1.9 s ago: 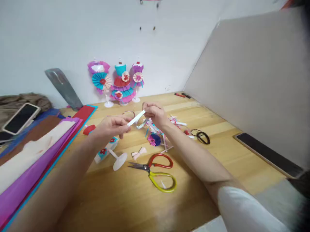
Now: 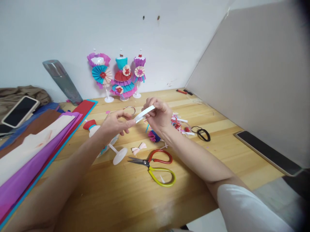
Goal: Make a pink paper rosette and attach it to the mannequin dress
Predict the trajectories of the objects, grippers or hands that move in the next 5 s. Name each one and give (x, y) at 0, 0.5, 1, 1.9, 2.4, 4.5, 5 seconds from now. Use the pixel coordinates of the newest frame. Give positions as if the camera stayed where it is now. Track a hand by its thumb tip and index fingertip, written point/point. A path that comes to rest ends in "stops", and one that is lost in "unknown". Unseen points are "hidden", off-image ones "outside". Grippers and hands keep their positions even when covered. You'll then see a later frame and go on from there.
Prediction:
thin white tape roll: (145, 114) (130, 110) (124, 115) (125, 102) (125, 104) (129, 125) (130, 126)
scissors with red and yellow handles: (155, 166) (155, 166) (155, 166) (155, 166) (159, 165) (161, 183) (161, 183)
left hand: (140, 124)/(133, 122) (128, 117)/(127, 122) (126, 121)/(124, 130) (121, 112)/(123, 115) (120, 111)/(123, 114) (127, 131)/(125, 136) (124, 131)/(130, 132)
right hand: (151, 103)/(155, 111) (134, 117)/(132, 115) (131, 120)/(133, 126) (157, 156)/(151, 155) (165, 169)/(152, 161) (149, 144)/(144, 144) (137, 127)/(133, 132)

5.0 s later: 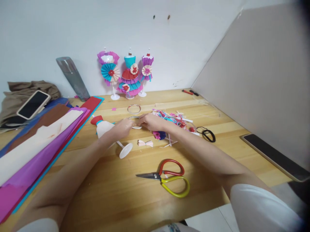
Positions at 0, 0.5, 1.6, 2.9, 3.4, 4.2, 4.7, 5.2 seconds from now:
pale pink pleated paper rosette: (145, 143) (144, 143) (143, 119) (144, 111) (144, 110) (147, 116) (146, 118) (143, 119)
left hand: (129, 127)/(135, 129) (131, 116)/(132, 117) unknown
right hand: (142, 124)/(138, 129) (148, 146)/(147, 145) (145, 116)/(145, 120) (149, 113)/(145, 111) (147, 113)/(143, 111) (144, 119)/(141, 112) (143, 113)/(141, 107) (146, 117)/(144, 122)

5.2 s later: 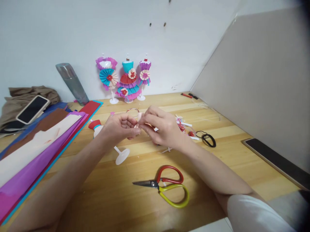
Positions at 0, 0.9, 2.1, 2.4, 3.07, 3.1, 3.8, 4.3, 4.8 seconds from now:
pale pink pleated paper rosette: (138, 126) (142, 126) (136, 126) (134, 122) (125, 147) (126, 147) (131, 169) (135, 172) (137, 175)
left hand: (144, 134)/(136, 126) (147, 136)/(139, 129) (145, 128)/(139, 129) (141, 122)/(134, 121) (137, 158)/(130, 147) (138, 161)/(130, 150) (142, 184)/(135, 175) stops
right hand: (141, 123)/(139, 128) (140, 120)/(145, 119) (135, 123)/(142, 123) (138, 121)/(143, 122) (125, 164)/(136, 161) (126, 165)/(136, 163) (133, 181)/(143, 180) (139, 179)/(144, 175) (134, 176)/(141, 167)

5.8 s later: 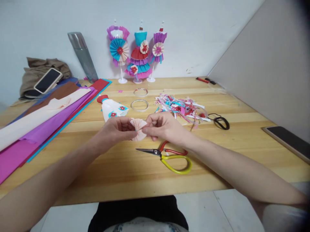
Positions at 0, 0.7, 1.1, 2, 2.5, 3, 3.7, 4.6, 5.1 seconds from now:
pale pink pleated paper rosette: (138, 130) (139, 130) (140, 127) (136, 123) (134, 127) (137, 132) (137, 133) (134, 129) (136, 135)
left hand: (142, 137)/(140, 131) (143, 138)/(139, 132) (142, 131)/(140, 129) (139, 126)/(137, 127) (141, 132)/(137, 134) (140, 136)/(131, 142) (141, 138)/(131, 143) (141, 135)/(139, 136) (142, 141)/(139, 141)
right hand: (138, 133)/(147, 133) (140, 136)/(147, 136) (139, 129)/(147, 131) (137, 127)/(145, 125) (136, 133)/(144, 132) (137, 134)/(137, 129) (136, 132)/(146, 134) (134, 137)/(139, 128) (136, 137)/(139, 129)

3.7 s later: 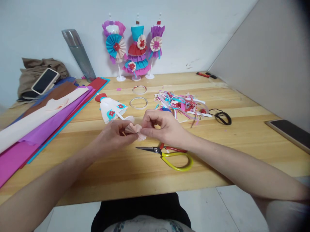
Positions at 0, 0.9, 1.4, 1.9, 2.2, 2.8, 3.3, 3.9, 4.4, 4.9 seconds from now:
pale pink pleated paper rosette: (136, 131) (133, 128) (135, 133) (136, 136) (136, 133) (136, 131) (137, 128) (139, 126) stops
left hand: (140, 136)/(131, 142) (140, 133)/(139, 135) (142, 139)/(139, 140) (141, 142)/(136, 144) (140, 138)/(135, 142) (142, 137)/(140, 139) (141, 137)/(136, 138) (140, 130)/(140, 129) (144, 137)/(140, 129) (143, 134)/(137, 128)
right hand: (135, 130)/(145, 132) (133, 136)/(138, 126) (135, 135)/(138, 128) (133, 135)/(138, 132) (133, 133)/(142, 130) (134, 130)/(141, 129) (134, 127)/(143, 125) (139, 121)/(145, 123) (136, 123)/(144, 124) (135, 133)/(139, 123)

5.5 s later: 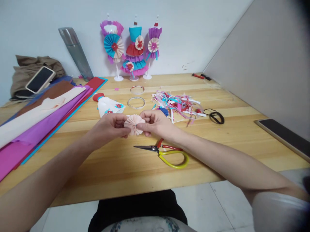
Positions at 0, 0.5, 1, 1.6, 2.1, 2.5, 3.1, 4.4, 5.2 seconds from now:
pale pink pleated paper rosette: (135, 125) (134, 122) (132, 104) (131, 77) (134, 72) (132, 81) (131, 81) (129, 89) (130, 91)
left hand: (136, 133)/(134, 129) (140, 128)/(134, 131) (134, 109)/(128, 116) (130, 80)/(128, 83) (136, 71)/(134, 79) (135, 82)/(132, 89) (140, 84)/(137, 86) (135, 96)/(132, 93) (134, 99)/(133, 96)
right hand: (132, 130)/(138, 125) (131, 125)/(138, 123) (130, 107)/(134, 109) (132, 75)/(139, 82) (135, 70)/(141, 81) (132, 78)/(140, 85) (133, 76)/(138, 86) (132, 89)/(138, 94) (134, 88)/(140, 91)

